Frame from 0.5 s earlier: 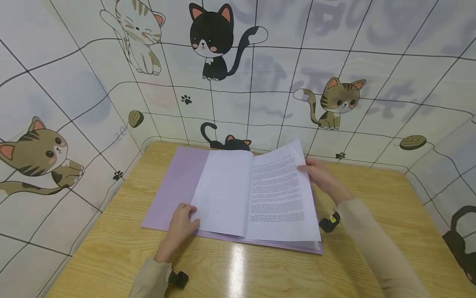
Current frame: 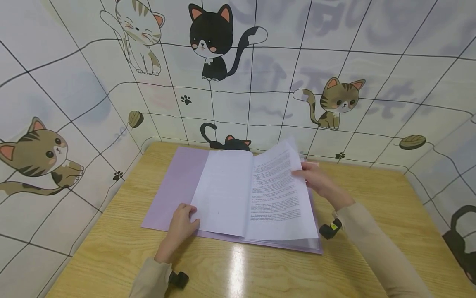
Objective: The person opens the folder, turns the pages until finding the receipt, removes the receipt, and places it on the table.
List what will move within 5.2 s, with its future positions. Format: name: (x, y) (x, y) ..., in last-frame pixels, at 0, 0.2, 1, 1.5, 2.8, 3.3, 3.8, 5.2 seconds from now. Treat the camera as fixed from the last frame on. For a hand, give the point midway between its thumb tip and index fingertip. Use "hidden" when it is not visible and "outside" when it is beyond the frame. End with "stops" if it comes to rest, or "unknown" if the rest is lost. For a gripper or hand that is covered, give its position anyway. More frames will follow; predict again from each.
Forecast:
white page with small print: (278, 194) (276, 192) (269, 187) (262, 184) (249, 184) (243, 182) (241, 182) (224, 188)
right hand: (293, 171) (289, 174) (273, 171) (265, 164) (251, 161) (246, 163) (243, 165) (248, 170)

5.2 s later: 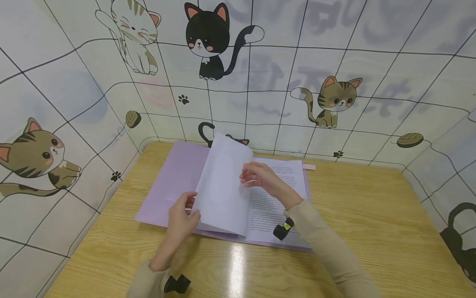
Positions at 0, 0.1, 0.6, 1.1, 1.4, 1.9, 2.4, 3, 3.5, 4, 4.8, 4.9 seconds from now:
white page with small print: (272, 207) (272, 207) (272, 207) (272, 207) (272, 207) (272, 207) (272, 207) (277, 198) stops
left hand: (199, 204) (197, 204) (194, 208) (194, 213) (194, 214) stops
right hand: (245, 170) (247, 170) (256, 172) (270, 168) (280, 162) (295, 156) (302, 159) (305, 156) stops

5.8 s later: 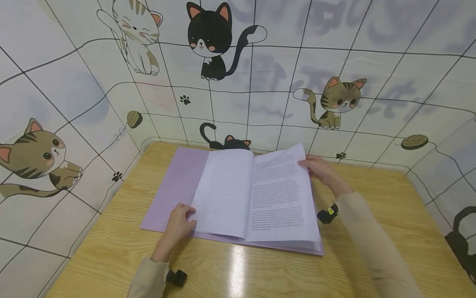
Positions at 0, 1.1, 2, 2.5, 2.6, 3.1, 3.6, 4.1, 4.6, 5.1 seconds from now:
white page with small print: (280, 196) (270, 188) (256, 186) (242, 186) (240, 186) (237, 187) (234, 189) stops
left hand: (197, 218) (198, 218) (197, 218) (197, 218) (197, 218) (200, 217) (210, 218) (218, 215) (223, 211) (216, 208)
right hand: (301, 162) (280, 168) (257, 166) (243, 168) (242, 168) (236, 167) (231, 166) (227, 169) (226, 170) (225, 172)

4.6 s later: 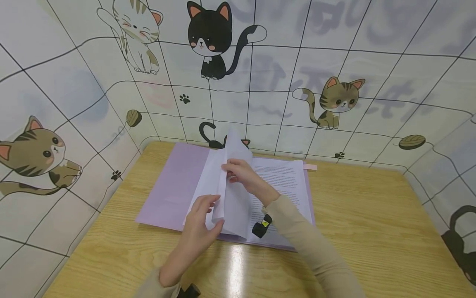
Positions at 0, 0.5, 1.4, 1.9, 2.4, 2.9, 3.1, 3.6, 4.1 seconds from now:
white page with small print: (231, 189) (231, 189) (223, 189) stops
white page with small print: (285, 189) (285, 189) (285, 189) (285, 189) (285, 189) (285, 189) (280, 200) stops
left hand: (223, 209) (216, 207) (197, 208) (194, 213) (194, 216) (196, 217) stops
right hand: (226, 169) (224, 171) (241, 171) (260, 168) (280, 163) (296, 157) (301, 154) (305, 151) (306, 154)

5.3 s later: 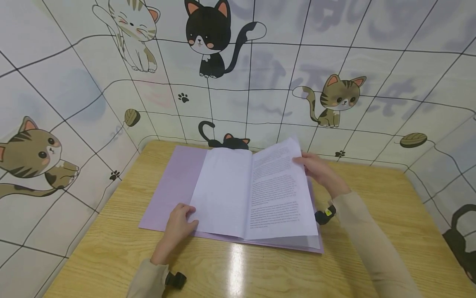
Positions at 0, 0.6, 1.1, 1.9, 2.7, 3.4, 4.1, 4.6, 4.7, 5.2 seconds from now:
white page with small print: (278, 193) (271, 188) (264, 184) (250, 183) (239, 184) (236, 186) (233, 188) (229, 187) (228, 187) (223, 188)
left hand: (198, 217) (198, 217) (198, 217) (198, 217) (201, 216) (218, 216) (218, 208) (208, 204) (206, 205) (196, 208)
right hand: (294, 159) (282, 162) (271, 160) (254, 157) (240, 158) (236, 159) (232, 162) (232, 160) (234, 161) (247, 162)

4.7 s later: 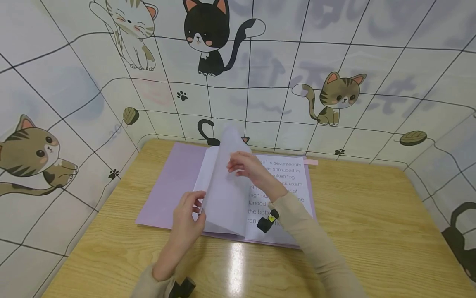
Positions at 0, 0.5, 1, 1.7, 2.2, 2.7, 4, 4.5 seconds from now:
white page with large print: (287, 187) (287, 187) (287, 187) (287, 187) (287, 187) (287, 187) (279, 198) (280, 196)
left hand: (205, 203) (195, 206) (192, 209) (193, 217) stops
right hand: (233, 159) (246, 160) (259, 161) (280, 159) (294, 155) (304, 150) (305, 149) (302, 155)

